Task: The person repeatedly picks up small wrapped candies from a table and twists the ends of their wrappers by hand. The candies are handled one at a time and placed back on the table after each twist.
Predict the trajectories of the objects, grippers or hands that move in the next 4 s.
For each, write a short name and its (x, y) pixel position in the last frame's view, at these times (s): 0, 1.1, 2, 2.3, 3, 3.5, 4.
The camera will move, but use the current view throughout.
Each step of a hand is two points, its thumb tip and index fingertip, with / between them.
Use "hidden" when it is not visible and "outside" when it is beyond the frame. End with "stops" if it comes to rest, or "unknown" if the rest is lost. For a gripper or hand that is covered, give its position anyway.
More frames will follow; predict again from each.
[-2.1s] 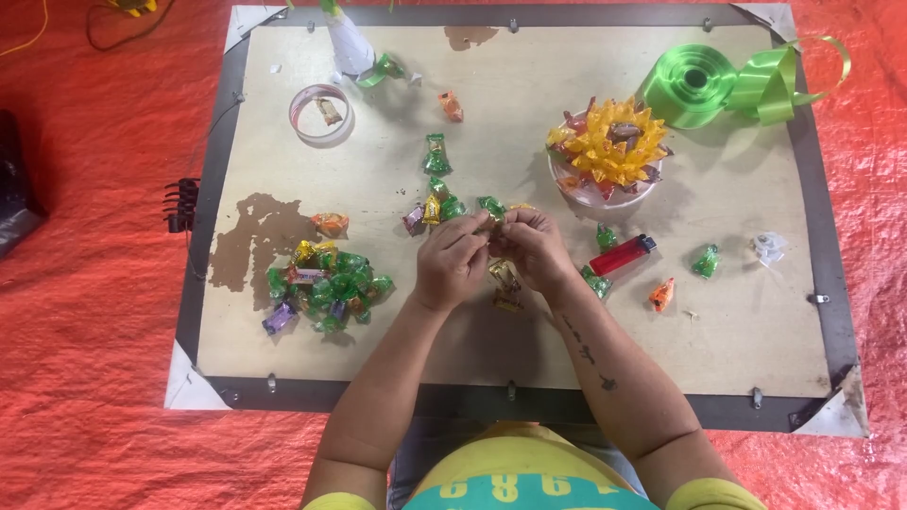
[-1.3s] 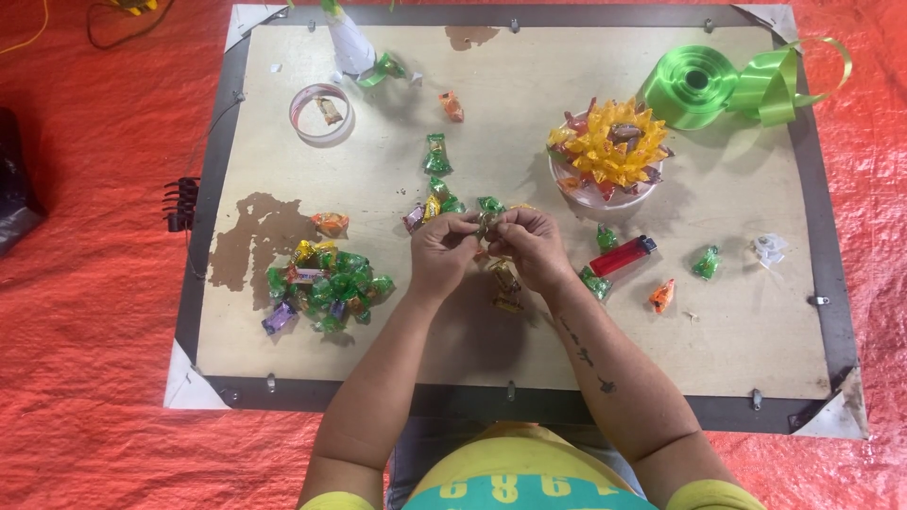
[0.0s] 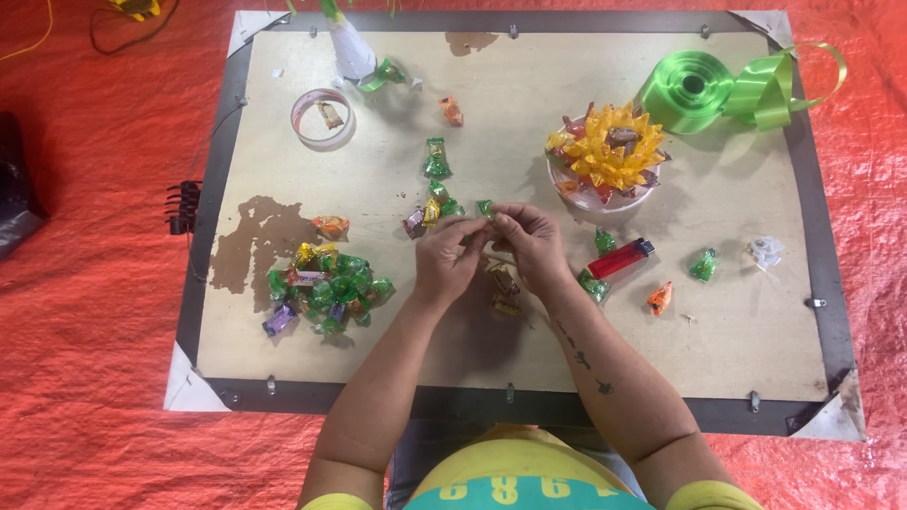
left hand: (488, 231)/(487, 219) (476, 228)/(462, 206) (480, 225)/(484, 216) (494, 239)/(496, 229) (473, 228)/(475, 220) (472, 228)/(479, 227) (481, 230)/(471, 207)
right hand: (495, 213)/(492, 210) (487, 230)/(488, 237) (499, 221)/(494, 226) (509, 215)/(505, 220) (479, 227)/(480, 219) (487, 228)/(481, 222) (493, 225)/(485, 223)

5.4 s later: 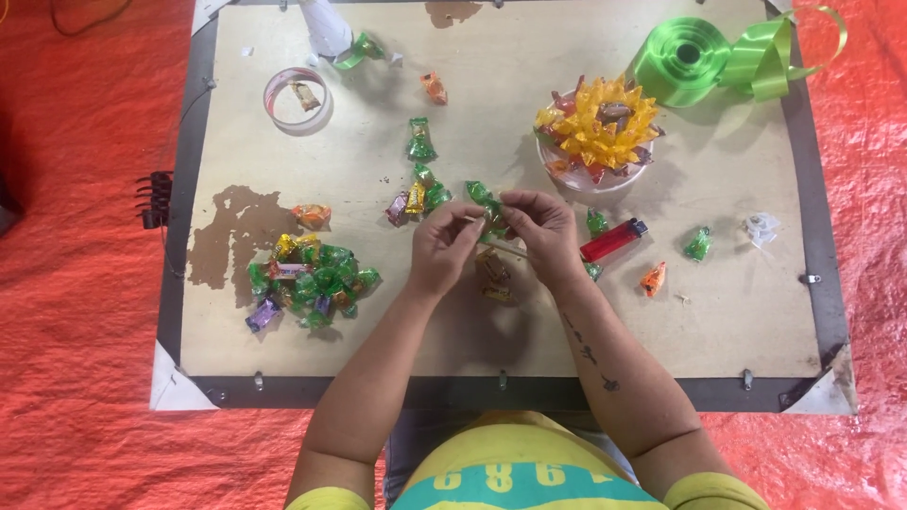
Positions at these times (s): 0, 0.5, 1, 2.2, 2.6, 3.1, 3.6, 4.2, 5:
left hand: (483, 224)/(486, 214) (476, 216)/(473, 197) (478, 224)/(480, 205) (482, 224)/(481, 209) (482, 225)/(482, 208) (480, 229)/(483, 216) (499, 226)/(503, 208) (492, 222)/(495, 207) (491, 225)/(495, 218)
right hand: (504, 208)/(505, 196) (495, 217)/(490, 213) (494, 223)/(489, 217) (491, 228)/(490, 223) (493, 228)/(489, 224) (488, 240)/(486, 237) (509, 210)/(507, 210) (502, 215)/(501, 213) (498, 223)/(498, 220)

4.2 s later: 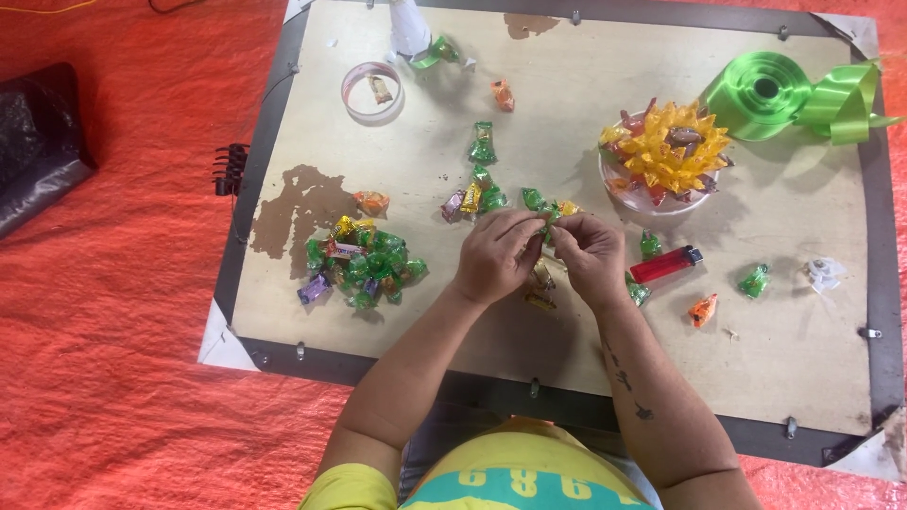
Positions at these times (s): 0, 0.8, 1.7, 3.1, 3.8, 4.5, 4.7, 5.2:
left hand: (542, 233)/(548, 219) (540, 236)/(546, 229) (536, 231)/(541, 231) (530, 225)/(531, 237) (520, 209)/(519, 214) (531, 214)/(530, 221) (533, 217)/(530, 223) (544, 223)/(540, 233)
right hand: (551, 228)/(550, 226) (547, 235)/(547, 232) (547, 237)/(548, 236) (534, 254)/(529, 251) (540, 231)/(541, 228) (533, 232)/(534, 222) (540, 233)/(532, 225) (542, 239)/(537, 235)

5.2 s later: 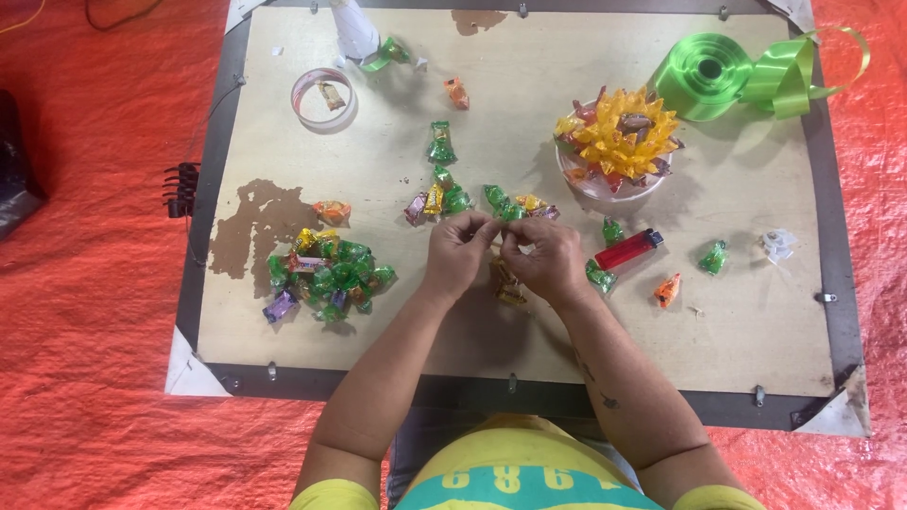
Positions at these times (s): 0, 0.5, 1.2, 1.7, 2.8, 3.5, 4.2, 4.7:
green-wrapped candy: (509, 214) (509, 219) (509, 220) (513, 218) (511, 218) (504, 223) (506, 225) (489, 214)
left hand: (506, 217)/(504, 226) (499, 231)/(489, 248) (493, 229)/(493, 236) (498, 221)/(509, 218) (495, 221)/(497, 205) (494, 218)/(501, 240) (493, 222)/(504, 246) (481, 220)/(492, 213)
right hand: (507, 233)/(501, 229) (509, 247)/(500, 249) (511, 240)/(506, 243) (517, 233)/(516, 234) (537, 206)/(532, 215) (494, 229)/(496, 222) (546, 201)/(512, 217) (496, 224)/(506, 213)

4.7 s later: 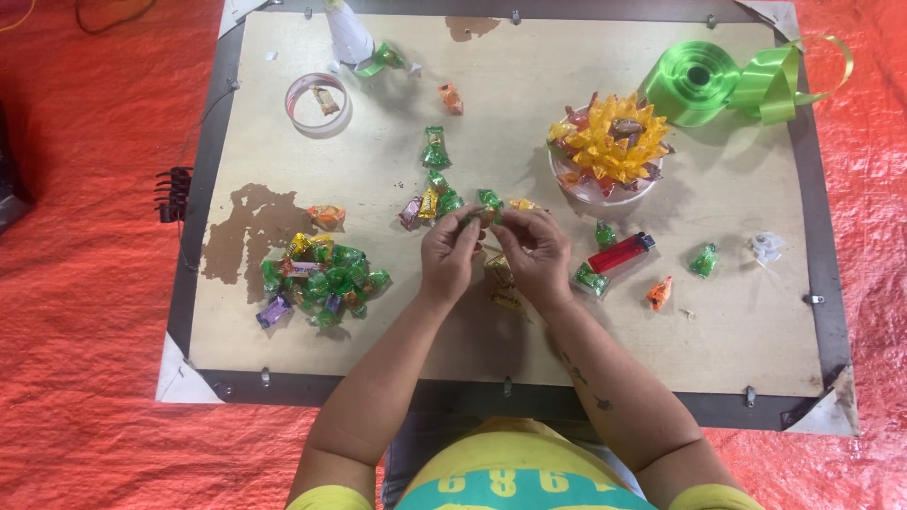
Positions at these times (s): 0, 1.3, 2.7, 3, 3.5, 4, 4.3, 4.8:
green-wrapped candy: (485, 217) (498, 217) (503, 216) (505, 219) (505, 220) (495, 218) (491, 221) (496, 212)
left hand: (477, 222)/(488, 215) (493, 231)/(500, 229) (496, 230)/(500, 229) (498, 231)/(498, 231) (498, 229)/(494, 235) (473, 217)/(474, 218) (479, 213)/(483, 209) (495, 224)/(494, 218)
right hand: (492, 226)/(501, 216) (506, 225)/(501, 224) (507, 229)/(505, 226) (506, 232)/(503, 230) (506, 240)/(501, 239) (505, 231)/(505, 230) (493, 227)/(497, 209) (505, 218)/(510, 210)

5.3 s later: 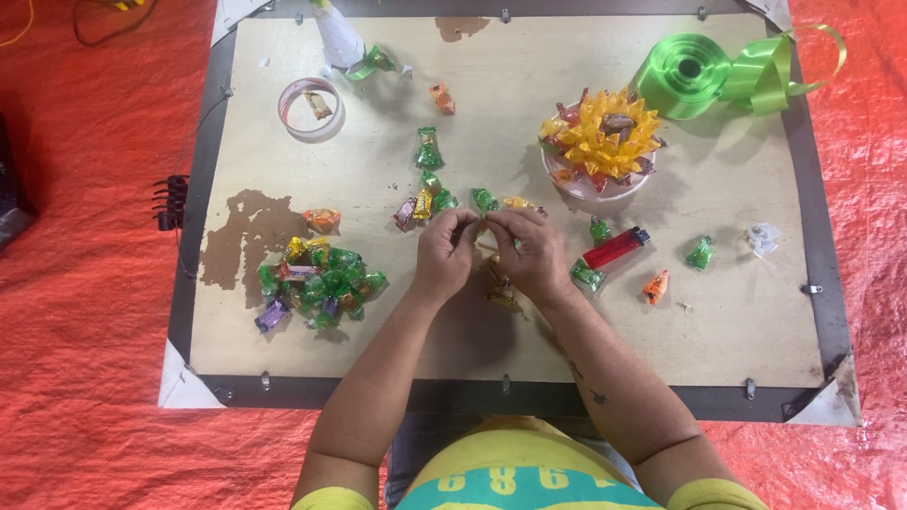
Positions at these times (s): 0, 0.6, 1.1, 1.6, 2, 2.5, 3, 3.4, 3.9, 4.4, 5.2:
left hand: (481, 220)/(483, 225) (489, 224)/(495, 233) (472, 218)/(475, 220) (483, 222)/(485, 219) (480, 215)/(481, 218) (450, 205)/(451, 208) (464, 205)/(467, 201) (466, 205)/(467, 204) (466, 206)/(468, 204) (477, 212)/(483, 205) (475, 218)/(485, 230)
right hand: (492, 220)/(486, 214) (506, 222)/(497, 221) (523, 206)/(505, 207) (498, 221)/(506, 215) (509, 211)/(510, 213) (525, 209)/(527, 214) (506, 221)/(502, 228) (500, 230)/(506, 227) (512, 215)/(509, 222) (507, 221)/(514, 214) (501, 226)/(502, 226)

